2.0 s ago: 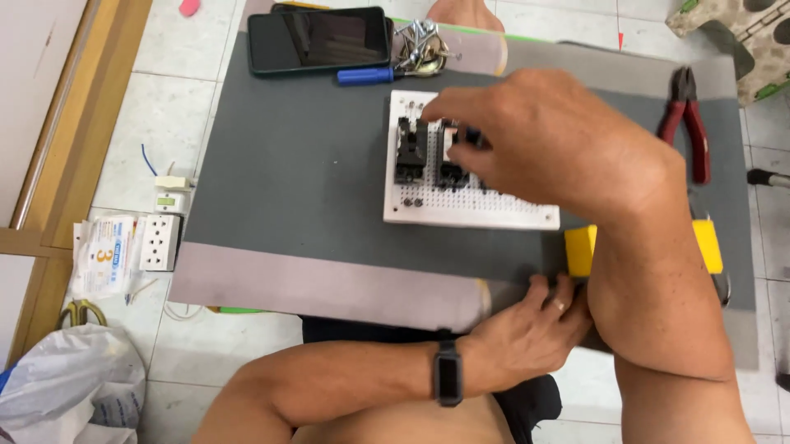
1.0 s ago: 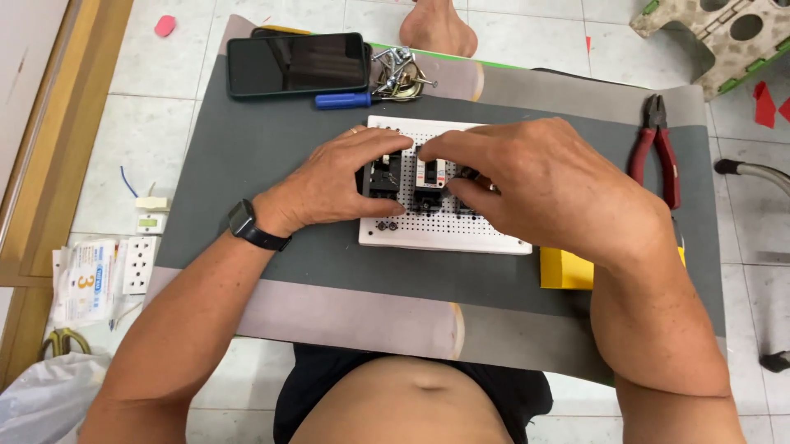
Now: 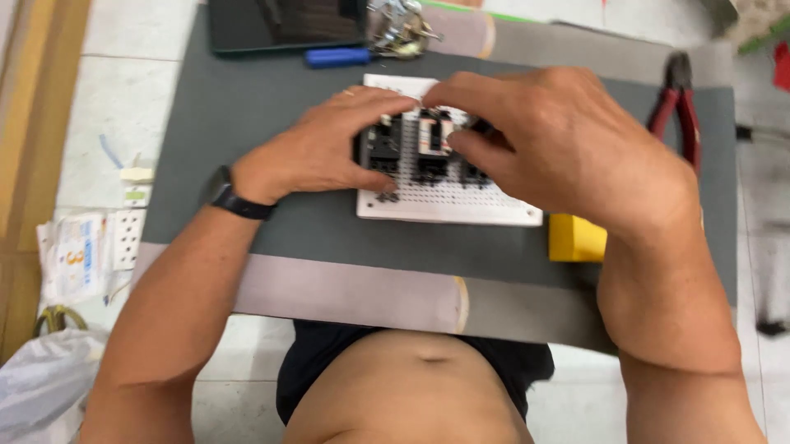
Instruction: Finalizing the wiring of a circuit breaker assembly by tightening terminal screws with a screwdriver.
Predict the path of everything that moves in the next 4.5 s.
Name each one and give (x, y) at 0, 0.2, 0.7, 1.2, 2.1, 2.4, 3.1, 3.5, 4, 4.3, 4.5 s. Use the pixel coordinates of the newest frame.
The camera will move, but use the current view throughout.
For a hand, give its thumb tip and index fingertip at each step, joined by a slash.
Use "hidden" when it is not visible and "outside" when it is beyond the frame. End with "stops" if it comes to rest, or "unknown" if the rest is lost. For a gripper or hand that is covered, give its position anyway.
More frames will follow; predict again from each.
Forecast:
black toggle switch of white-labelled circuit breaker: (436, 132) (459, 128) (426, 134) hidden hidden (417, 147) (431, 137) (440, 133) (436, 133) stops
right hand: (472, 137)/(434, 97) (490, 136)/(460, 110) (441, 129)/(431, 111) (460, 159)/(408, 137) (456, 166)/(413, 138) (451, 167)/(410, 139) (446, 137)/(436, 107) (445, 133)/(433, 111) (449, 132)/(424, 90) (446, 126)/(432, 104) (446, 143)/(422, 96)

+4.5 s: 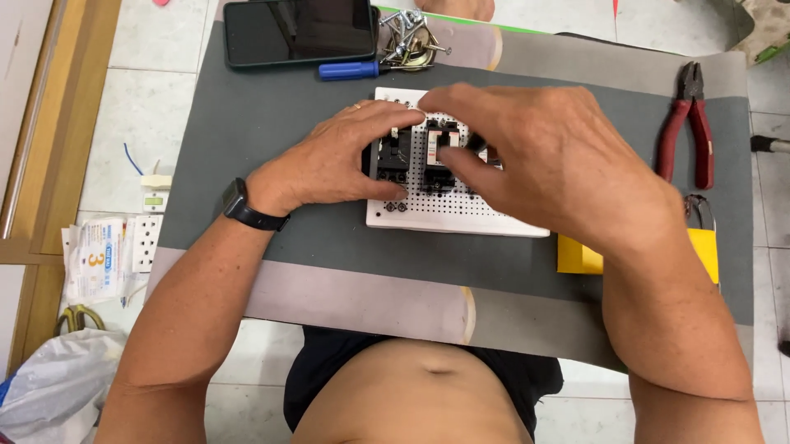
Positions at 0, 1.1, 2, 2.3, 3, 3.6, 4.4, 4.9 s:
right hand: (457, 150)/(434, 105) (464, 162)/(418, 129) (447, 164)/(409, 116) (464, 165)/(418, 130) (471, 141)/(444, 103) (460, 161)/(428, 121) (452, 138)/(447, 110) (466, 164)/(423, 121)

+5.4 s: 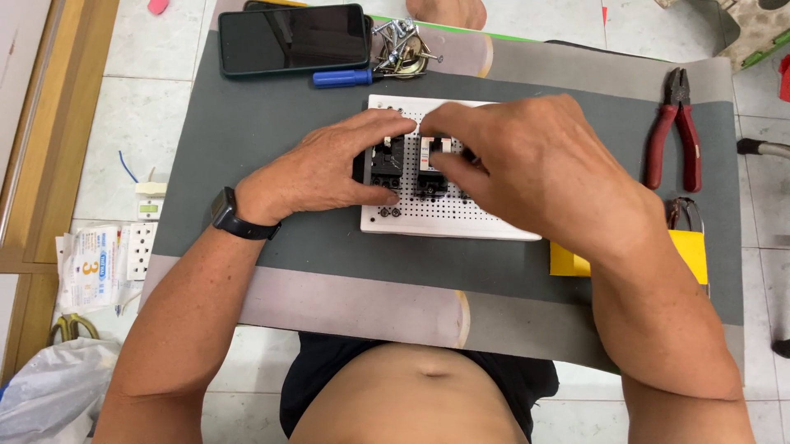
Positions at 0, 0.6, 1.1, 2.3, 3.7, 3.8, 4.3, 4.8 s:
right hand: (449, 157)/(435, 126) (458, 172)/(406, 127) (456, 171)/(411, 127) (466, 156)/(426, 114) (449, 144)/(443, 119) (460, 155)/(433, 127) (453, 177)/(413, 134) (448, 146)/(443, 118)

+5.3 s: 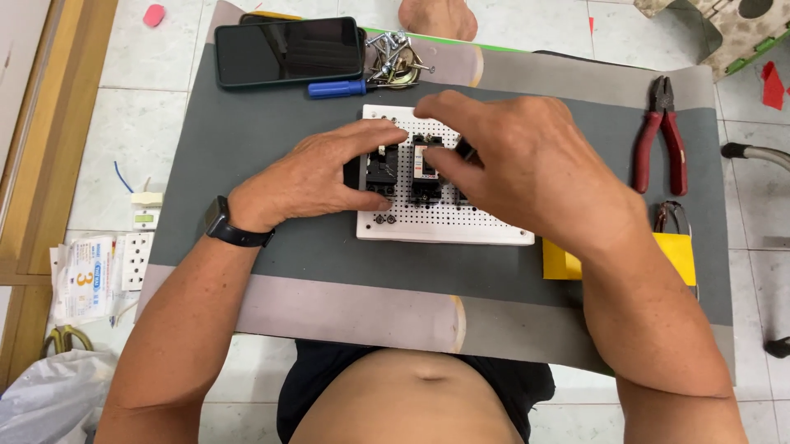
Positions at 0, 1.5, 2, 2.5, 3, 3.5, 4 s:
right hand: (439, 153)/(429, 112) (448, 158)/(435, 121) (453, 179)/(413, 155) (444, 169)/(422, 136) (435, 154)/(435, 127) (448, 167)/(414, 132) (450, 187)/(405, 151)

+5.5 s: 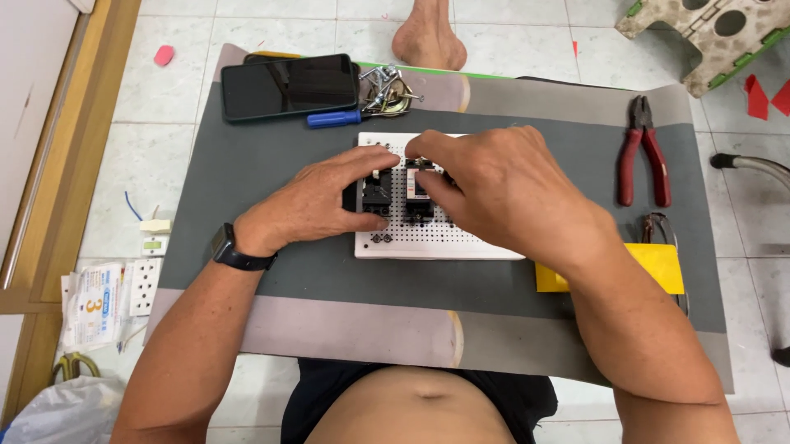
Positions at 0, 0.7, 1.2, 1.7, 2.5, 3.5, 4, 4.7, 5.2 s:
left hand: (379, 230)/(396, 160) (377, 231)/(394, 160) outside outside/(458, 427) (389, 233)/(402, 151) (379, 233)/(388, 144) (376, 241)/(394, 150) (375, 228)/(391, 154) (375, 229)/(391, 158)
right hand: (432, 174)/(421, 151) (420, 177)/(401, 143) (431, 184)/(401, 147) (436, 181)/(424, 144) (428, 178)/(414, 145) (433, 207)/(402, 172) (434, 194)/(403, 159) (436, 196)/(404, 165) (429, 184)/(403, 159)

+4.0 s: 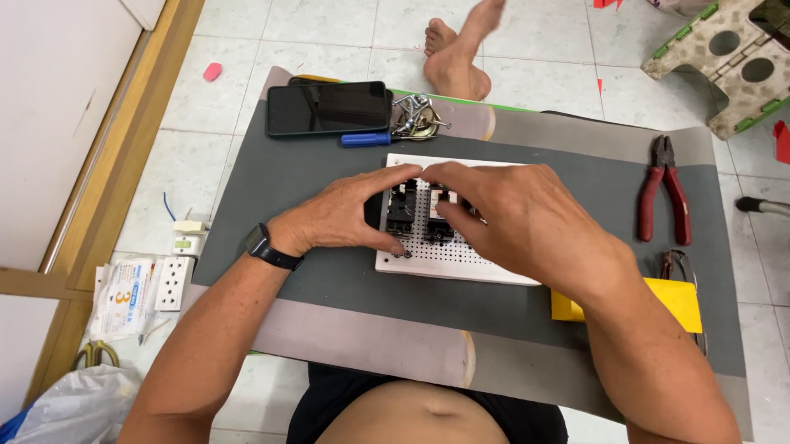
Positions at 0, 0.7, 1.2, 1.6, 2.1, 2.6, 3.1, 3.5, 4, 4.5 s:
right hand: (454, 212)/(427, 178) (456, 214)/(428, 183) (450, 202)/(427, 178) (446, 202)/(427, 171) (454, 204)/(436, 178) (460, 215)/(422, 187) (460, 212)/(426, 183) (456, 212)/(432, 173) (446, 191)/(435, 166) (455, 197)/(437, 172)

